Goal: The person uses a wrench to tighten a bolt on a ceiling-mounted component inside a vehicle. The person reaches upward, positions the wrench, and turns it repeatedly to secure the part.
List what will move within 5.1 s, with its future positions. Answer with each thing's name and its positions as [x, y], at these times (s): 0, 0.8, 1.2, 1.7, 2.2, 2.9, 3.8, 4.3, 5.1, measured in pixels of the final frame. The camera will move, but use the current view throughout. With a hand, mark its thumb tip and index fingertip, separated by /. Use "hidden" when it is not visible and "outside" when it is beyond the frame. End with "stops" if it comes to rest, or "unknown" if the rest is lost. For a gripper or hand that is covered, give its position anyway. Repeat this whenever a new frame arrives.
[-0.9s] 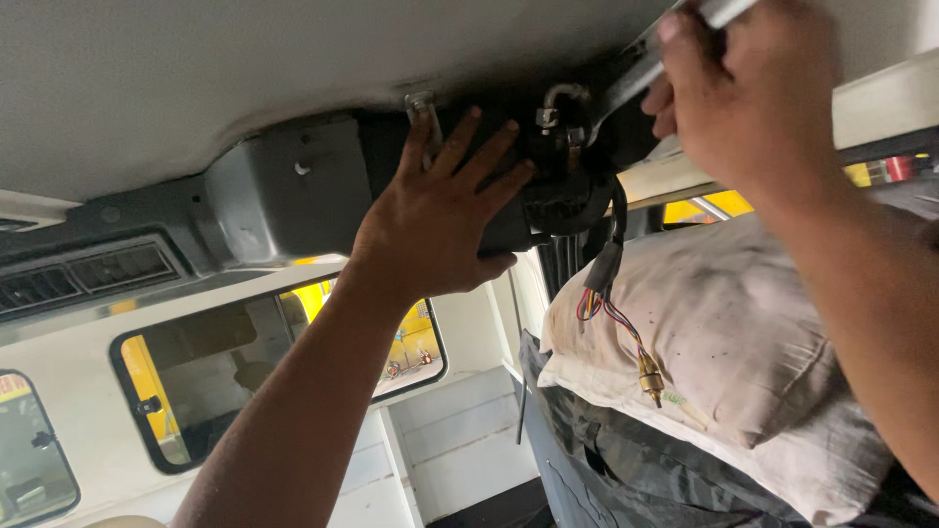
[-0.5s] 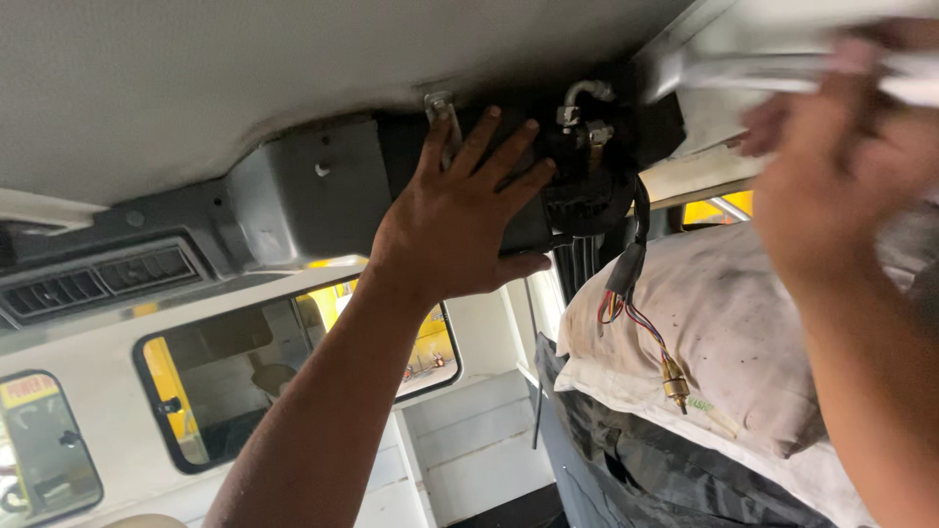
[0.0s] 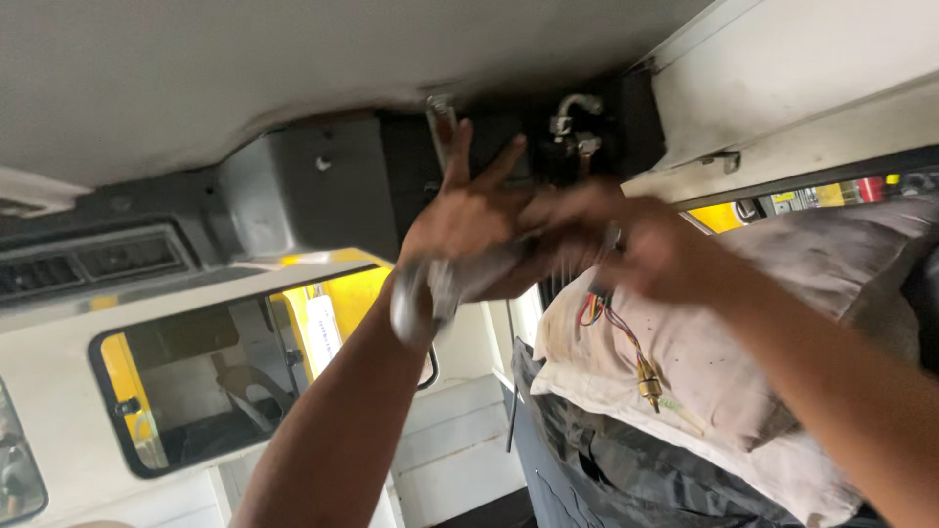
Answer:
silver combination wrench: [491, 267] [456, 197] [456, 188] [446, 184] [458, 181] [498, 168] [745, 235] [723, 204] [776, 151]
left hand: [558, 261]/[566, 220] [561, 214]/[561, 208] [562, 210]/[561, 207] [562, 208]/[560, 207] [557, 211]/[554, 203] [567, 197]/[553, 185] [554, 203]/[527, 122] stops
right hand: [558, 257]/[539, 223] [612, 155]/[608, 134] [610, 154]/[602, 121] [623, 146]/[593, 131] [613, 151]/[611, 135] [584, 214]/[577, 145] [697, 200]/[700, 182] [673, 180]/[676, 167] [700, 133]/[700, 136]

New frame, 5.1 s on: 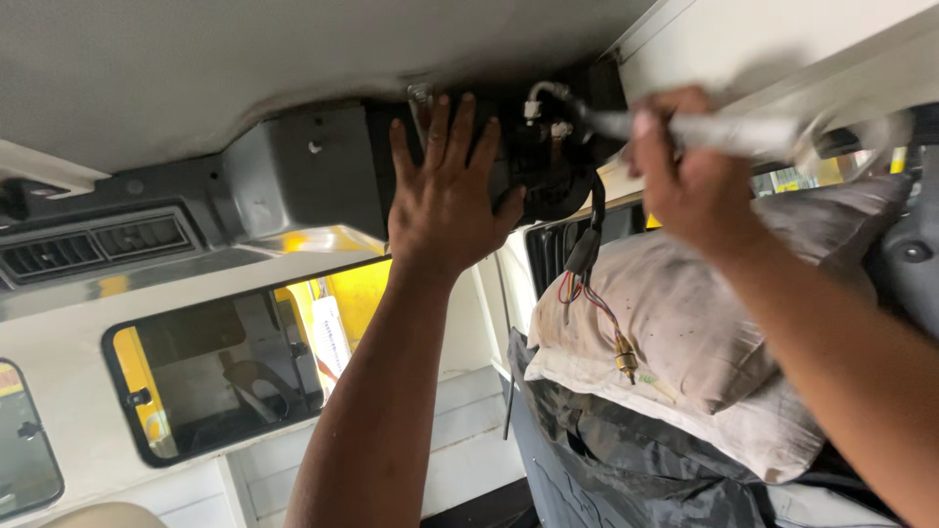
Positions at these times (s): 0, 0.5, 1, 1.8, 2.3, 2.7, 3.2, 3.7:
silver combination wrench: [704, 132] [640, 238] [668, 113] [659, 227] [649, 220] [666, 211] [641, 233] [635, 44]
right hand: [638, 118]/[641, 121] [618, 218]/[628, 204] [608, 96]/[628, 105] [626, 196]/[628, 192] [623, 187]/[622, 181] [625, 184]/[628, 181] [614, 203]/[615, 193] [600, 48]/[599, 72]

